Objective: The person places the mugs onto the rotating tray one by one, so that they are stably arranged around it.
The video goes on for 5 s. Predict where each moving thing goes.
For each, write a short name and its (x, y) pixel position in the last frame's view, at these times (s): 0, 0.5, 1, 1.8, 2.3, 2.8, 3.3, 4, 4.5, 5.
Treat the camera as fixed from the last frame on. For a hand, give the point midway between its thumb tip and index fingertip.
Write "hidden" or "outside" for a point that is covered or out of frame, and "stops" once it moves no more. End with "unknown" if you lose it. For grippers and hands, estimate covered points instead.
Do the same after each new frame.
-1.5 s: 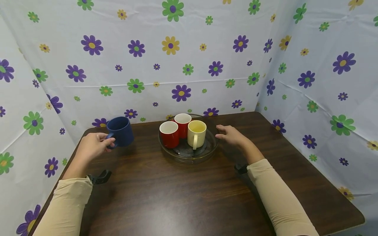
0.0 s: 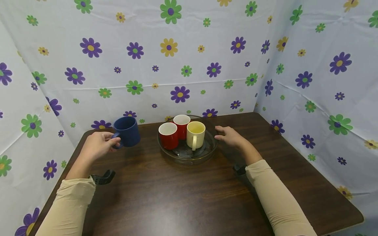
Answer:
dark blue mug: (127, 132) (131, 131) (135, 130) (141, 132) (146, 132) (150, 133) (153, 134) (158, 134) (162, 135) (168, 135)
left hand: (117, 141) (120, 140) (124, 139) (130, 141) (134, 142) (138, 142) (140, 142) (144, 142) (148, 143) (154, 143)

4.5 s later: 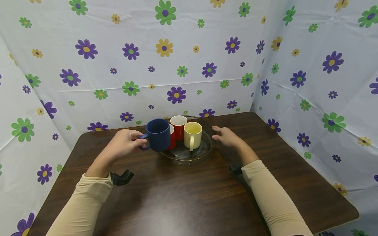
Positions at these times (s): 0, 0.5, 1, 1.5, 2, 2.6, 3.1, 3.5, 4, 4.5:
dark blue mug: (158, 135) (164, 135) (169, 136) (174, 137) (179, 140) (182, 143) stops
left hand: (144, 143) (150, 143) (154, 142) (161, 142) (166, 145) (169, 145) (170, 144) (168, 146) (160, 136) (162, 136)
right hand: (212, 133) (212, 133) (212, 133) (212, 133) (212, 132) (211, 132) (211, 131) (210, 131) (200, 132) (197, 133)

